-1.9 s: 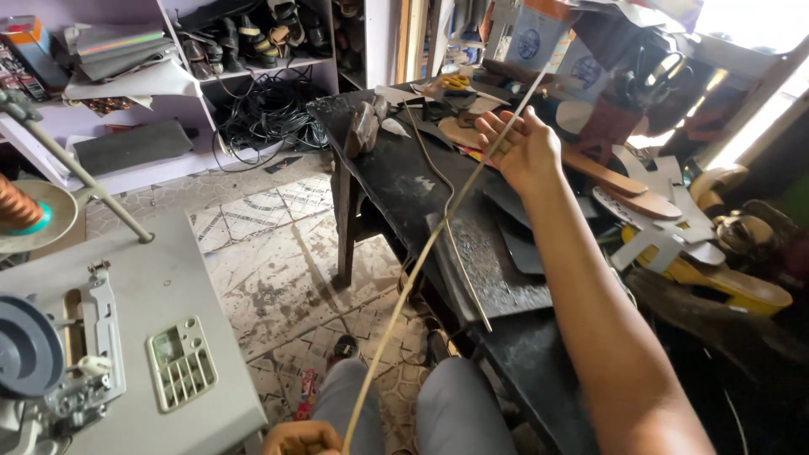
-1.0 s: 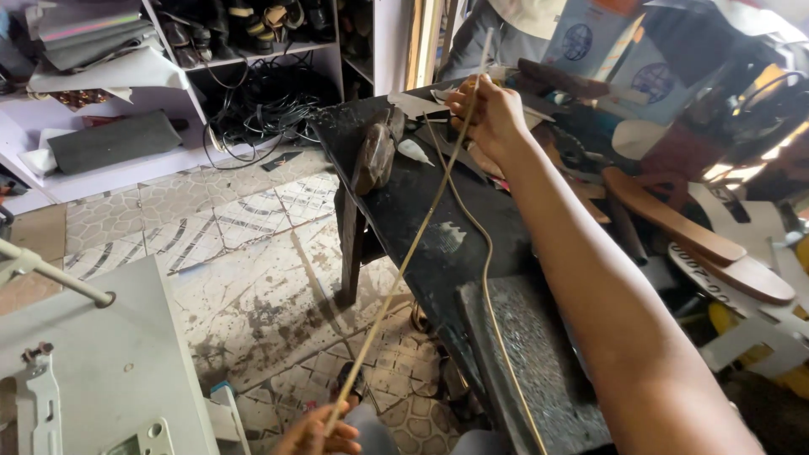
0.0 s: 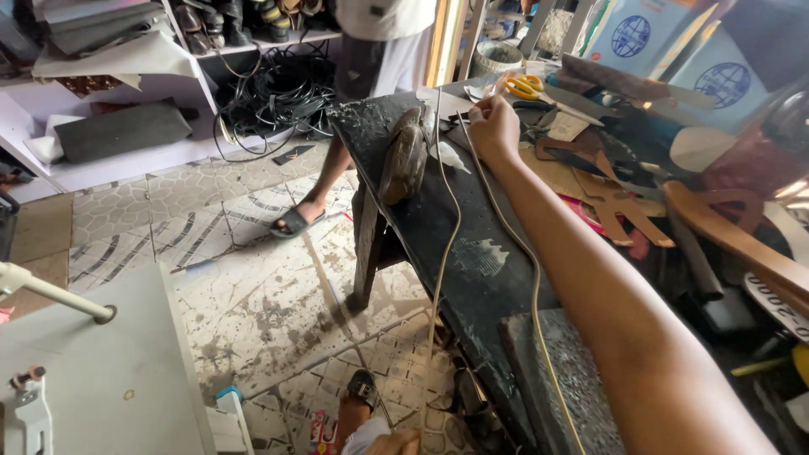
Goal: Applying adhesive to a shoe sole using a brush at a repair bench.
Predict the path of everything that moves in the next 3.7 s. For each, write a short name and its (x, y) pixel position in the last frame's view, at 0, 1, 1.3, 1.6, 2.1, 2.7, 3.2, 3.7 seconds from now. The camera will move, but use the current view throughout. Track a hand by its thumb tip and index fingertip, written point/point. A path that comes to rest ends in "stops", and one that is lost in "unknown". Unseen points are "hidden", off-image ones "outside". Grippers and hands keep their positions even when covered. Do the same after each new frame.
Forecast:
long thin tan strip: (449, 248) (433, 246) (434, 245) stops
left hand: (410, 435)/(412, 433) (384, 389)/(381, 377) (380, 352)/(376, 341) (384, 337)/(404, 329) (352, 349)/(352, 337) outside outside outside
right hand: (473, 110)/(478, 111) (461, 194)/(470, 191) (457, 192)/(467, 193) (452, 189)/(471, 191) (696, 87)/(620, 113) outside outside outside

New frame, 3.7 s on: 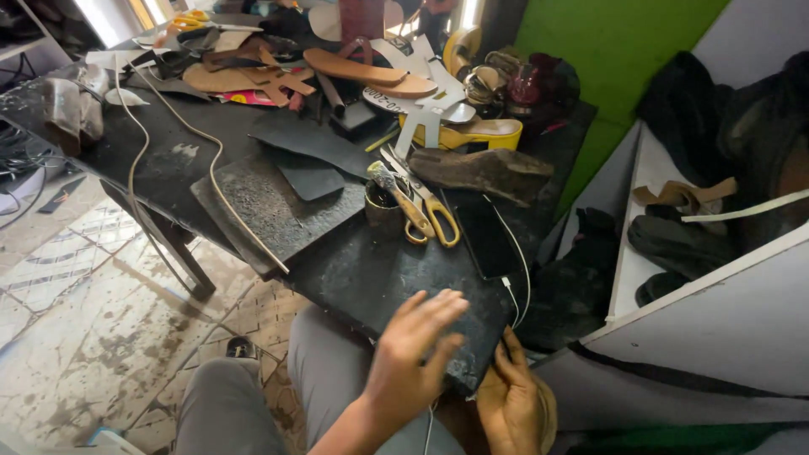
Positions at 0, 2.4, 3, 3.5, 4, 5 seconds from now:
long black shoe sole: (316, 143) (297, 136) (165, 8) (242, 192) (355, 291) (359, 285)
left hand: (458, 339)/(462, 303) (252, 128)/(237, 125) outside (87, 161)/(83, 143) (273, 252)/(278, 244) (417, 354)/(401, 314)

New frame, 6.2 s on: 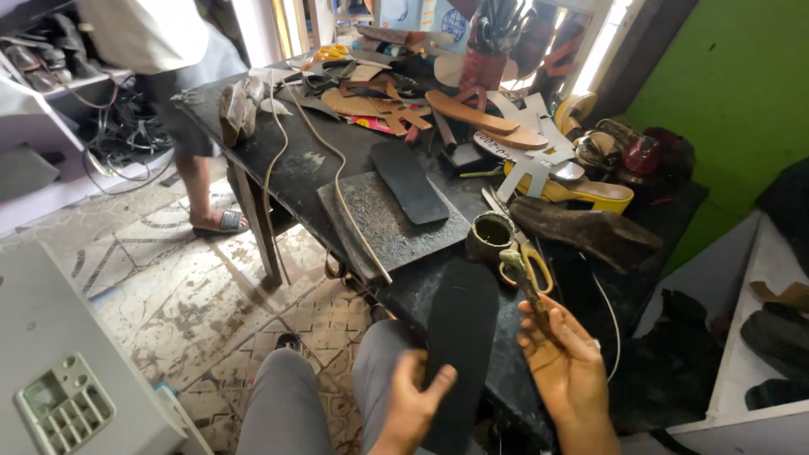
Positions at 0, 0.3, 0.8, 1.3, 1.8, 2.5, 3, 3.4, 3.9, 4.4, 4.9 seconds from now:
long black shoe sole: (460, 348) (445, 356) (428, 341) (426, 346) stops
wooden-handled glue brush: (532, 293) (539, 329) (501, 340) (493, 354) (535, 364) (500, 327) (486, 354) (487, 377) (484, 389) (498, 360) (493, 341)
left hand: (437, 364)/(420, 351) (423, 367)/(441, 368) (377, 363)/(426, 371) (379, 367)/(418, 370) (381, 367)/(419, 373) (380, 366)/(415, 373) (382, 365)/(416, 373) (382, 366)/(415, 373) (381, 366)/(412, 376) (381, 367)/(413, 374) (380, 364)/(414, 369)
right hand: (564, 312)/(543, 295) (546, 350)/(529, 320) (501, 349)/(492, 317) (494, 373)/(481, 342) (533, 377)/(509, 372) (497, 336)/(497, 327) (488, 363)/(483, 351) (489, 380)/(485, 368) (485, 383)/(484, 376) (495, 363)/(493, 357) (496, 355)/(493, 350)

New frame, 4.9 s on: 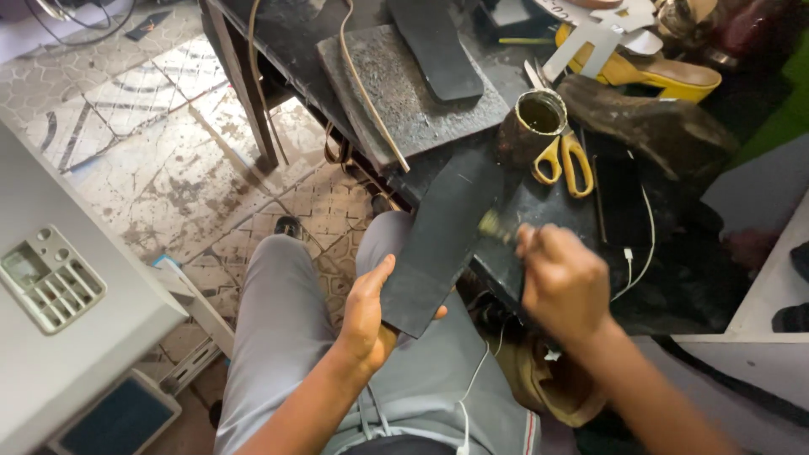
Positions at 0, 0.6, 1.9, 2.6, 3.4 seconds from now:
wooden-handled glue brush: (518, 240) (524, 254) (546, 229) (585, 164) (647, 64)
right hand: (523, 255)/(521, 250) (525, 255)/(528, 259) (546, 237)/(547, 218) (739, 141)/(737, 130) (666, 27)/(704, 14)

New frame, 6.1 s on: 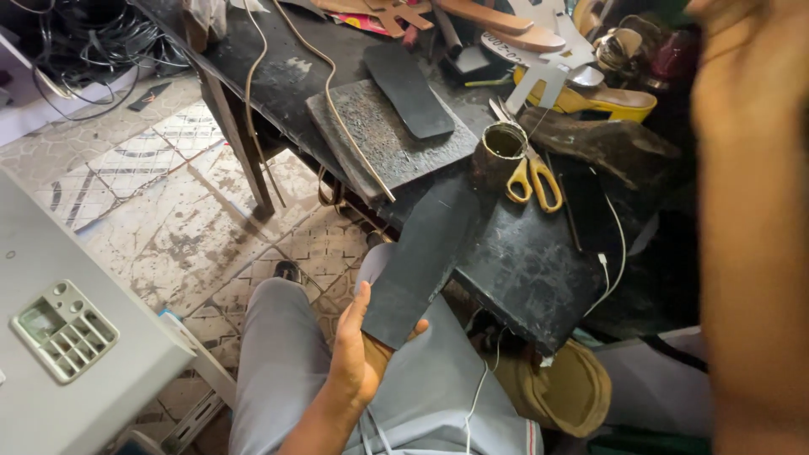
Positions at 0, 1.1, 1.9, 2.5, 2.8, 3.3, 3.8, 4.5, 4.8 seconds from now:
long black shoe sole: (422, 259) (411, 275) (400, 279) stops
wooden-handled glue brush: hidden hidden (512, 235) (517, 225) (516, 239) (511, 221) (569, 210) (557, 222) (552, 230)
left hand: (358, 284)/(397, 278) (295, 277)/(362, 279) (283, 277)/(353, 289) (283, 277)/(352, 286) (285, 279)/(352, 289) stops

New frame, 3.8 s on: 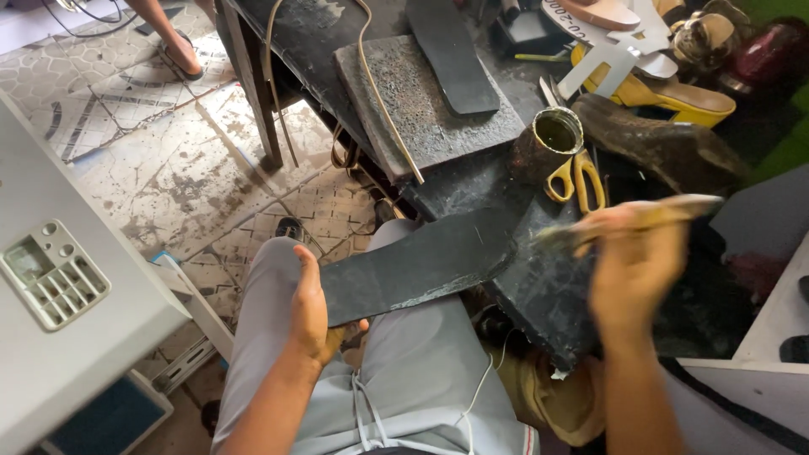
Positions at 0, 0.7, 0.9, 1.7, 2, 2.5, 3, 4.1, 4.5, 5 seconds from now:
long black shoe sole: (417, 265) (418, 265) (419, 263) (414, 264) (414, 264) (412, 265) (414, 265) (426, 269) (439, 277) (438, 282)
wooden-handled glue brush: (622, 220) (604, 230) (595, 237) (593, 218) (556, 220) (544, 213) (547, 199) (574, 180) (552, 188) (515, 199)
left hand: (295, 247)/(363, 265) (296, 245)/(361, 264) (300, 247)/(359, 262) (296, 245)/(356, 265) (294, 246)/(359, 265) (292, 246)/(357, 265) (292, 246)/(358, 264) (302, 248)/(371, 271) (320, 261)/(387, 276) (323, 265)/(389, 278)
right hand: (596, 216)/(601, 219) (578, 229)/(589, 226) (577, 231)/(584, 231) (579, 219)/(589, 213) (536, 219)/(549, 213) (527, 216)/(538, 207) (527, 203)/(536, 195) (557, 175)/(575, 169) (527, 180)/(560, 180) (491, 197)/(522, 193)

